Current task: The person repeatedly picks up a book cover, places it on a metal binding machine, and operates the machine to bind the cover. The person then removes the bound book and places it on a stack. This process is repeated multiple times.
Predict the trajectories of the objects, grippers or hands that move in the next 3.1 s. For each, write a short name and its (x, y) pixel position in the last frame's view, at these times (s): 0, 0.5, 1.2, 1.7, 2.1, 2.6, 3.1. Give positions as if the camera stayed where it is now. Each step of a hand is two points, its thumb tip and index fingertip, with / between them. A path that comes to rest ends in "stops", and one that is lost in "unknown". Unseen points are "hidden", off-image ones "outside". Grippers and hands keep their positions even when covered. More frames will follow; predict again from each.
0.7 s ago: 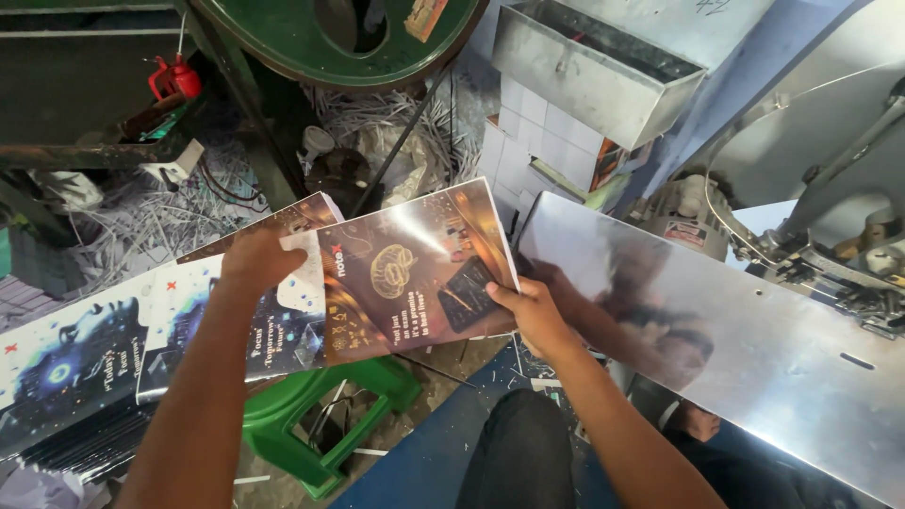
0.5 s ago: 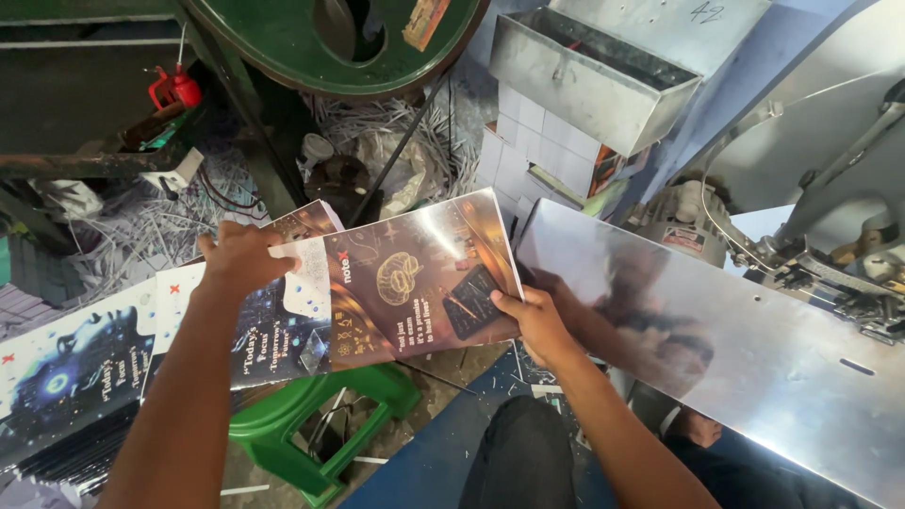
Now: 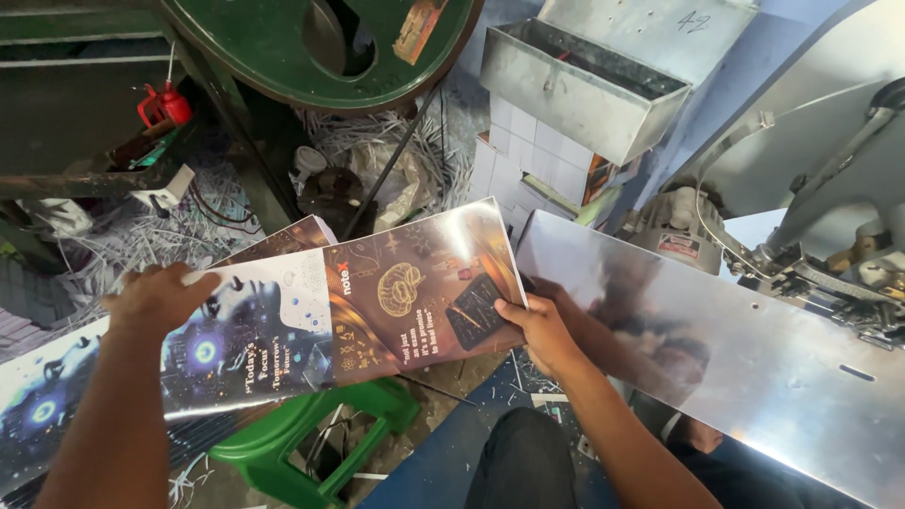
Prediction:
long glossy blue and brown book cover: (331, 315) (331, 315) (334, 316) (314, 287) (297, 282) (294, 283) (302, 269)
left hand: (221, 281)/(188, 267) (208, 299)/(183, 276) (155, 376)/(141, 402) (76, 356)/(58, 335) (67, 307)/(49, 287) (65, 272)/(55, 257) (52, 204)/(45, 192)
right hand: (502, 305)/(491, 298) (504, 305)/(492, 298) (502, 299)/(492, 295) (504, 274)/(493, 278) (519, 263)/(503, 272) (517, 287)/(514, 298) (540, 292)/(524, 288)

